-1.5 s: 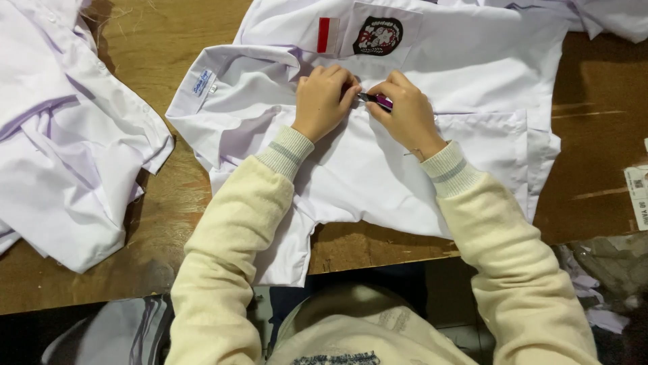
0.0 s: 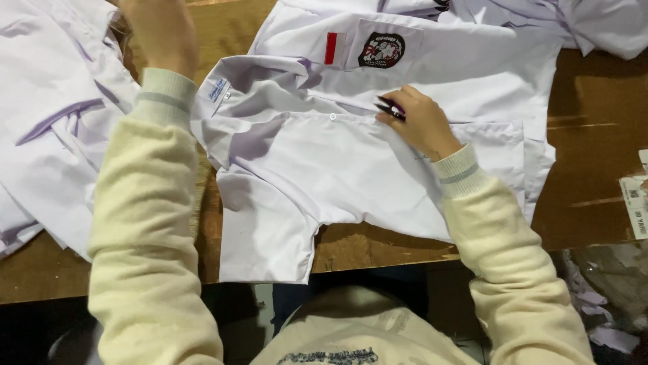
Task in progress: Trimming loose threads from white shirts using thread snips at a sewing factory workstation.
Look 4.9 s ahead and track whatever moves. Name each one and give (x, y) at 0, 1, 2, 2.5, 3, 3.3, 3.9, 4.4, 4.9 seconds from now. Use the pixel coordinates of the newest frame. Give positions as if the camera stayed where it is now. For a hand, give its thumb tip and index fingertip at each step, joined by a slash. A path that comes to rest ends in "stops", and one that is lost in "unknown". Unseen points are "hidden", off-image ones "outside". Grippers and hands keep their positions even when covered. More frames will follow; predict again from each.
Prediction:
white shirt with flag patch and badge: (364, 137) (365, 134) (369, 133) (363, 134) (362, 131) (362, 131) (369, 128) (367, 122) (345, 121)
purple and black thread snips: (393, 109) (388, 127) (393, 124) (391, 120) (437, 74) (455, 64) (447, 103) (454, 96) (422, 85)
right hand: (377, 116)/(383, 98) (383, 129)/(374, 113) (384, 127)/(376, 112) (391, 124)/(377, 111) (427, 66)/(429, 67) (446, 56)/(444, 58) (435, 118)/(437, 117) (434, 112)/(449, 113) (403, 95)/(424, 95)

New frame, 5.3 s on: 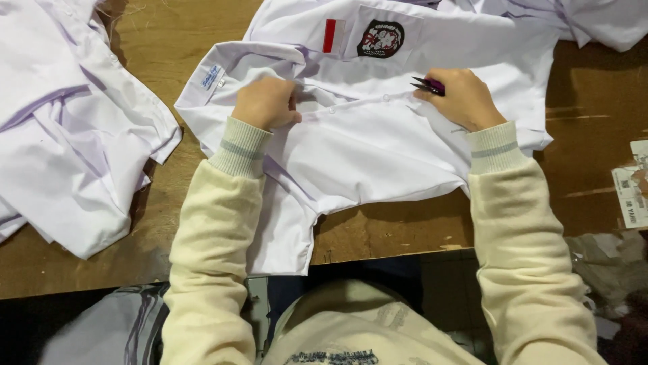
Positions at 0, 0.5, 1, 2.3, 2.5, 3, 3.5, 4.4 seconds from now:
left hand: (298, 116)/(289, 107) (380, 132)/(380, 104) (373, 136)/(382, 108) (313, 78)/(312, 79) (171, 3)/outside outside outside (390, 106)/(395, 99)

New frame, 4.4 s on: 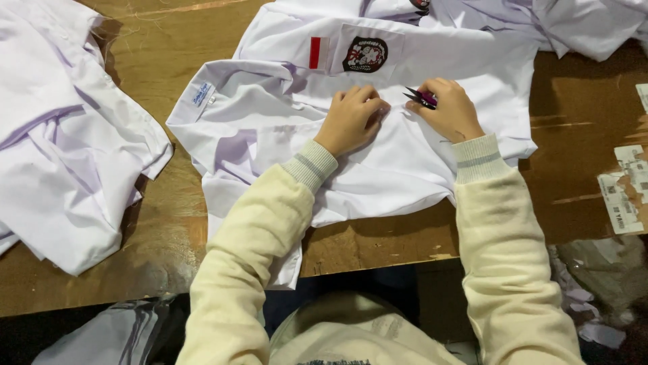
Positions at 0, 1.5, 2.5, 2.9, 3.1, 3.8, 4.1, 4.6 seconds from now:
purple and black thread snips: (422, 98) (422, 98) (419, 91) (414, 100) (414, 104) (400, 109) stops
left hand: (379, 118)/(384, 112) (375, 105)/(380, 104) (374, 102)/(388, 98) (378, 105)/(387, 96) (378, 109)/(388, 94) (377, 109)/(389, 94) (377, 112)/(389, 97) (379, 113)/(389, 100)
right hand: (411, 108)/(419, 97) (408, 103)/(418, 97) (408, 90)/(411, 94) (404, 102)/(402, 95) (403, 108)/(405, 101) (390, 114)/(392, 101) stops

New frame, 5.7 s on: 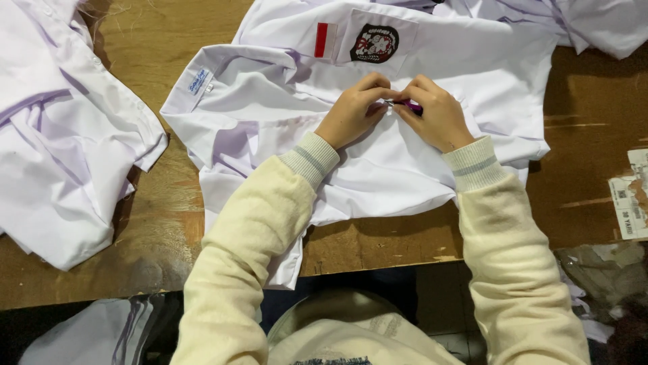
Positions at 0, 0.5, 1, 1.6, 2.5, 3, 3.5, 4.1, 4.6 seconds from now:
purple and black thread snips: (406, 104) (420, 96) (485, 68) (513, 53) (493, 85) (508, 81) (496, 74) (421, 99) (414, 105)
left hand: (387, 108)/(396, 97) (385, 86)/(390, 62) outside (65, 20)/(63, 3) (392, 140)/(389, 104) (392, 147)/(383, 91) (382, 120)/(372, 106) (373, 112)/(369, 95) (391, 111)/(388, 106)
right hand: (399, 109)/(400, 101) (405, 99)/(410, 87) (476, 64)/(482, 57) (513, 54)/(515, 50) (470, 98)/(479, 100) (483, 95)/(487, 92) (471, 84)/(475, 82) (401, 109)/(402, 106) (393, 116)/(395, 113)

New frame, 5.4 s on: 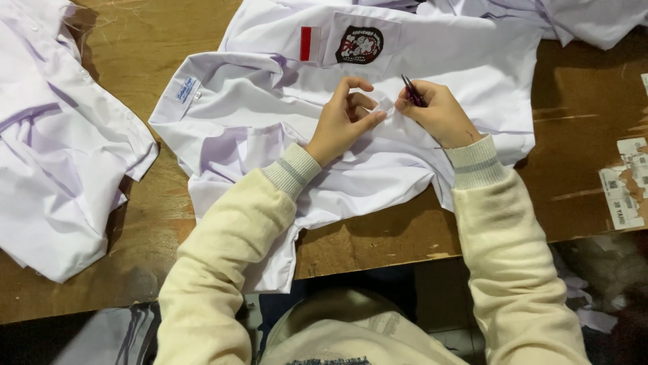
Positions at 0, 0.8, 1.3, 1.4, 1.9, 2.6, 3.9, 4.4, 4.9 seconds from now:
purple and black thread snips: (413, 92) (418, 82) (402, 102) (402, 102) (399, 103) (398, 103) (420, 97) (410, 111) (406, 114)
left hand: (383, 115)/(369, 90) (379, 111)/(368, 89) (375, 108)/(362, 87) (374, 108)/(362, 88) (374, 108)/(362, 88) (374, 108)/(362, 88) (389, 118)/(384, 115) (382, 120)/(380, 118) (382, 123)/(380, 120)
right hand: (394, 103)/(399, 101) (424, 77)/(406, 86) (399, 107)/(390, 96) (398, 109)/(391, 96) (395, 109)/(389, 98) (394, 107)/(390, 100) (410, 100)/(408, 86) (396, 118)/(392, 106) (393, 120)/(389, 110)

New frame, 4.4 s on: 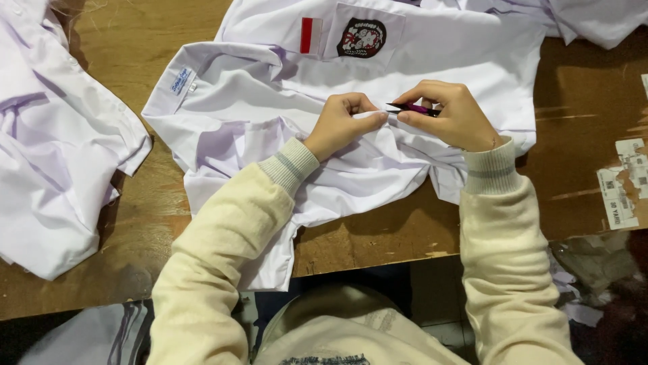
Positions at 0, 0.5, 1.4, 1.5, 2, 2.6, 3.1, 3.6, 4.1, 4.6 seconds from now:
right hand: (399, 115)/(395, 102) (396, 117)/(392, 107) (396, 114)/(392, 109) (396, 110)/(394, 105) (401, 116)/(399, 103) (395, 119)/(392, 108) (394, 118)/(391, 109) (394, 118)/(391, 110) (403, 103)/(404, 91) (402, 117)/(399, 105)

